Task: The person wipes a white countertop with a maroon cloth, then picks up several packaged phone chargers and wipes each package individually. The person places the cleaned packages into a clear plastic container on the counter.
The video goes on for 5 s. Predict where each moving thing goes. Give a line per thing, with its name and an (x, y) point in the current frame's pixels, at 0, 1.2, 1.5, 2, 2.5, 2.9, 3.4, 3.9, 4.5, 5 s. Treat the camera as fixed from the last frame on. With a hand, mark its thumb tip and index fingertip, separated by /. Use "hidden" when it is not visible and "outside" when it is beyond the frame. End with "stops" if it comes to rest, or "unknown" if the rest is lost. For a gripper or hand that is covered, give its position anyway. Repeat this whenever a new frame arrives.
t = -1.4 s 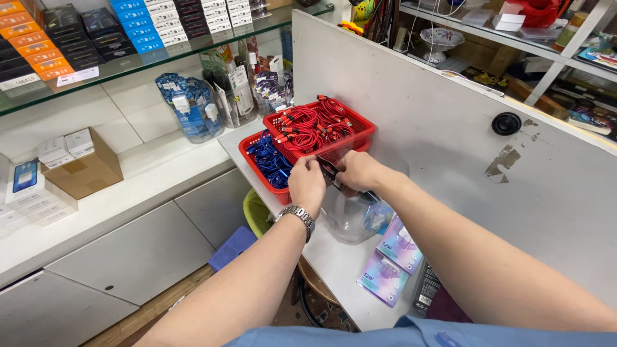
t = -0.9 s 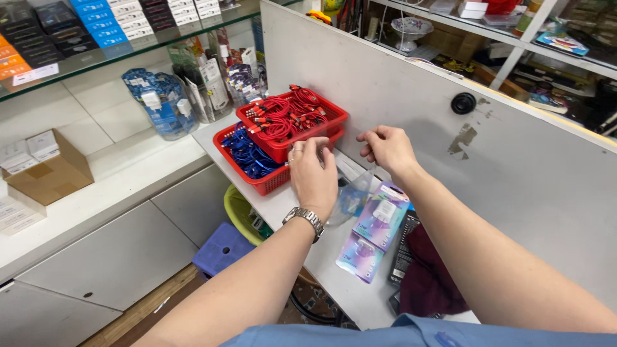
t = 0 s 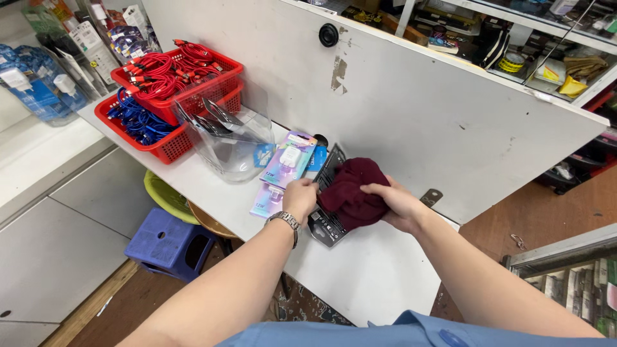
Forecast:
maroon cloth: (355, 193) (332, 156) (334, 157) (342, 146) (336, 150) (310, 174) (326, 173) (311, 210) stops
blue charger package: (329, 170) (310, 204) (305, 222) (289, 199) (280, 181) (265, 164) (267, 180) (277, 136) (257, 53) (219, 42)
left hand: (317, 186)/(317, 185) (329, 192)/(303, 158) (328, 204)/(329, 179) (301, 188)/(308, 168) (277, 165)/(287, 151) (279, 151)/(282, 142) (261, 160)/(267, 153) (249, 136)/(233, 125) (235, 98)/(247, 96) (249, 112)/(265, 104)
right hand: (361, 188)/(362, 176) (331, 145)/(323, 143) (319, 148)/(327, 133) (329, 133)/(323, 135) (332, 139)/(323, 139) (297, 178)/(303, 147) (317, 181)/(320, 156) (298, 103)/(299, 99) (290, 57)/(293, 46) (248, 41)/(244, 28)

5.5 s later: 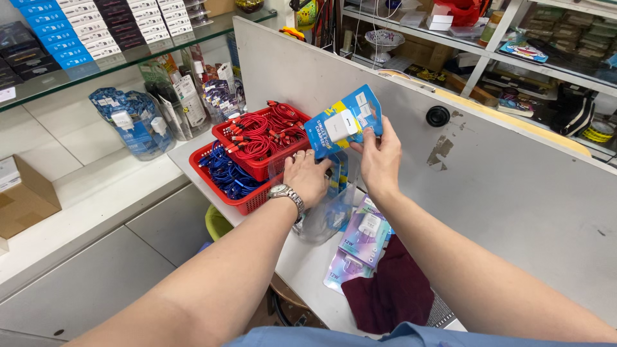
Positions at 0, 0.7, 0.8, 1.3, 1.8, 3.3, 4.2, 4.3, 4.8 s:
maroon cloth: (393, 291) (393, 291) (393, 291) (393, 291) (393, 291) (393, 291) (415, 279) (413, 281) (435, 269)
blue charger package: (343, 121) (346, 136) (341, 145) (327, 152) (302, 178) (330, 203) stops
blue charger package: (442, 313) (442, 313) (442, 313) (442, 313) hidden (446, 298) (391, 295) (393, 290) (417, 255)
left hand: (325, 179)/(329, 162) (281, 178)/(280, 172) (284, 181)/(283, 177) (296, 185)/(289, 154) (297, 186)/(278, 155) (443, 295)/(424, 261) (381, 268)/(363, 253) (394, 283)/(383, 260) (377, 206)/(414, 223)
right hand: (367, 126)/(363, 116) (375, 127)/(373, 115) (373, 131)/(369, 120) (352, 142)/(349, 125) (319, 161)/(317, 152) (468, 268)/(463, 264) (387, 285)/(391, 254) (387, 281)/(393, 256) (427, 227)/(437, 223)

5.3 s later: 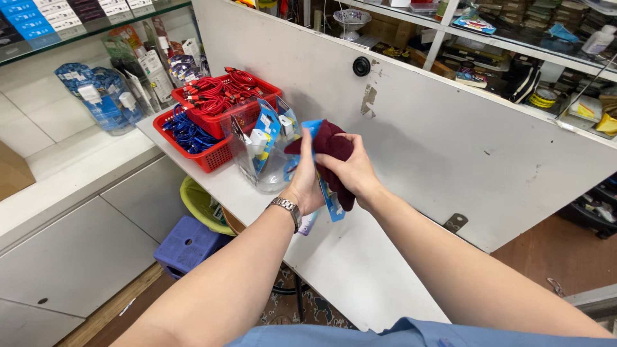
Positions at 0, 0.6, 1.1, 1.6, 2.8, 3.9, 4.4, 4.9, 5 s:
maroon cloth: (333, 159) (355, 168) (342, 167) (332, 183) (348, 169) (357, 227) stops
blue charger package: (326, 178) (328, 182) (327, 195) (292, 165) (316, 169) (300, 91) (254, 87) (271, 61) (273, 62)
left hand: (307, 130)/(346, 145) (339, 180)/(344, 172) (345, 192)/(346, 183) (314, 159)/(311, 155) (326, 163)/(334, 159) (263, 131)/(260, 127) (241, 120)/(237, 107) (284, 130)/(261, 104) (282, 128)/(262, 101)
right hand: (318, 159)/(339, 142) (338, 148)/(357, 141) (331, 154)/(346, 140) (321, 200)/(338, 156) (341, 149)/(348, 145) (330, 115)/(330, 112) (274, 60)/(284, 60) (299, 48)/(308, 48) (302, 48)/(310, 48)

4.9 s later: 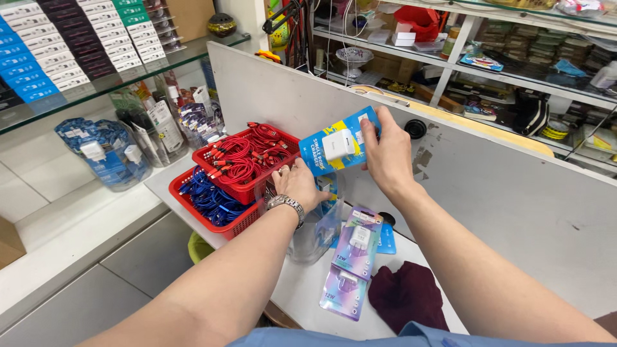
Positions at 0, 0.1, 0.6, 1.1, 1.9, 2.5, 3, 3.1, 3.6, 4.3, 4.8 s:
maroon cloth: (407, 297) (407, 297) (407, 297) (407, 297) (398, 307) (405, 233) (423, 232) (431, 225) (422, 221) (415, 222) (396, 221)
blue charger package: (339, 143) (341, 143) (305, 184) (302, 193) (308, 197) stops
pastel purple charger package: (358, 242) (358, 242) (358, 242) (358, 242) (360, 241) (394, 212) (385, 231) (389, 243) (392, 240) (420, 262) (383, 285)
left hand: (328, 198)/(300, 167) (326, 196)/(301, 164) (311, 192)/(284, 179) (309, 192)/(293, 166) (347, 264)/(334, 258) (391, 243)/(392, 225) (394, 227)/(396, 225) (398, 240)/(395, 234) (395, 238)/(393, 226) (424, 243)/(423, 241) (385, 244)/(400, 257)
right hand: (362, 120)/(368, 117) (366, 121)/(371, 118) (311, 158)/(311, 150) (310, 174)/(307, 153) (413, 338)/(406, 291) (411, 240)/(409, 226) (446, 239)/(432, 230) (455, 227)/(436, 220) (439, 222)/(425, 216) (427, 222)/(428, 213) (408, 220)/(415, 214)

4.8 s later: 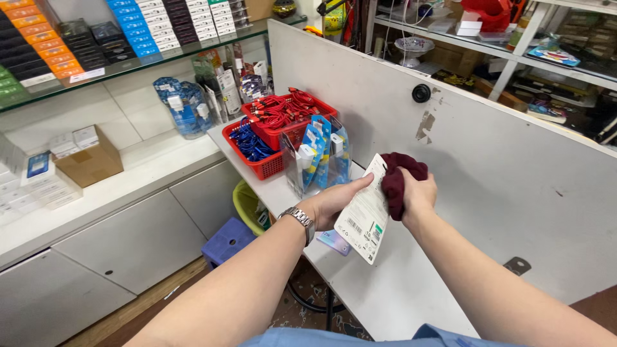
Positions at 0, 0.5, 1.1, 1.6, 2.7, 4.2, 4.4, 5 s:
maroon cloth: (399, 180) (370, 192) (409, 210) (396, 252) (396, 252) (382, 256) (381, 256) (399, 237)
pastel purple charger package: (365, 208) (353, 195) (362, 190) (387, 185) (322, 147) (332, 151) stops
pastel purple charger package: (334, 240) (334, 240) (334, 240) (334, 240) (334, 240) (364, 219) (367, 215) (367, 211)
left hand: (371, 174)/(386, 194) (346, 166)/(357, 171) (346, 170)/(360, 174) (391, 202)/(376, 163) (304, 139)/(312, 125) (368, 226)/(353, 233) (368, 220)/(367, 231) (369, 222)/(376, 221)
right hand: (399, 166)/(410, 167) (367, 177)/(377, 175) (414, 196)/(427, 193) (390, 173)/(389, 171) (337, 115)/(331, 115) (385, 258)/(389, 240) (380, 264)/(384, 240) (401, 229)/(410, 218)

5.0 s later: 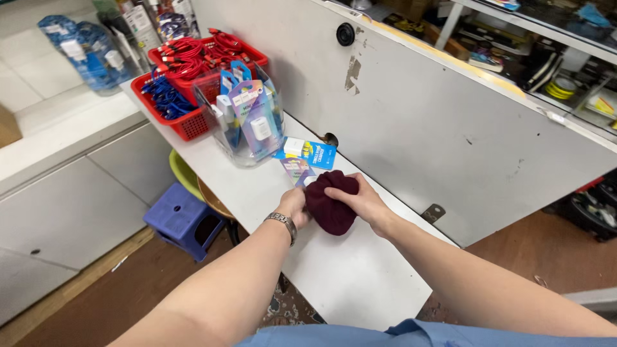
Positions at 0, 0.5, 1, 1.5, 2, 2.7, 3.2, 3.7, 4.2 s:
maroon cloth: (331, 201) (344, 191) (315, 176) (325, 149) (325, 142) (324, 151) (319, 173) (317, 149) (333, 191)
pastel purple charger package: (301, 176) (300, 184) (312, 200) (294, 184) (315, 180) (297, 178) (276, 183) (292, 182) (258, 186)
left hand: (304, 187)/(313, 186) (305, 189)/(313, 181) (312, 190)/(313, 175) (288, 190)/(286, 163) (317, 169)/(308, 158) (288, 146)/(271, 164) (280, 166)/(257, 173) (292, 157)/(277, 162) (268, 167)/(230, 172)
right hand: (326, 195)/(339, 182) (347, 205)/(348, 167) (306, 176)/(306, 162) (318, 144)/(310, 141) (314, 142)/(304, 139) (320, 130)/(296, 145) (313, 153)/(294, 170) (309, 126)/(291, 141) (319, 190)/(320, 183)

